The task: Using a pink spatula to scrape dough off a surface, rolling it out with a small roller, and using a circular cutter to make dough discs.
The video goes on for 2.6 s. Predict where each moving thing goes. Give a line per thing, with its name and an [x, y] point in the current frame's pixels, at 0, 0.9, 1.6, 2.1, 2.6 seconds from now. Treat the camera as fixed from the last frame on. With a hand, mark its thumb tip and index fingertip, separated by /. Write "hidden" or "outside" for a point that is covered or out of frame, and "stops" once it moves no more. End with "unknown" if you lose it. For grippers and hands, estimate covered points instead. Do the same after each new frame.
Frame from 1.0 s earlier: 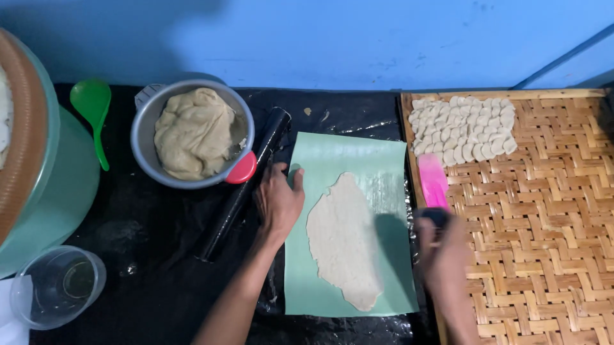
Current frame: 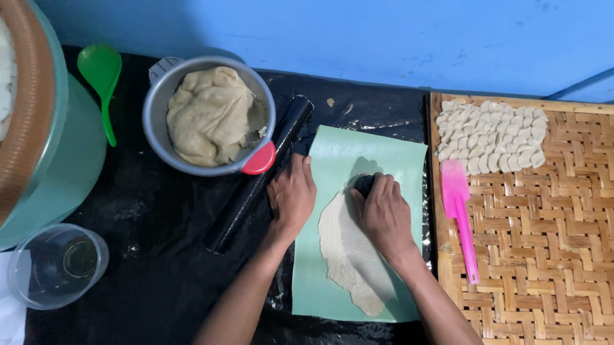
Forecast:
small dark circular dough cutter: [366, 185] [420, 189] [350, 199] [345, 196] [372, 195]
right hand: [350, 191]/[375, 184] [410, 188]/[431, 181] [336, 207]/[359, 197] [335, 200]/[358, 194] [361, 201]/[383, 189]

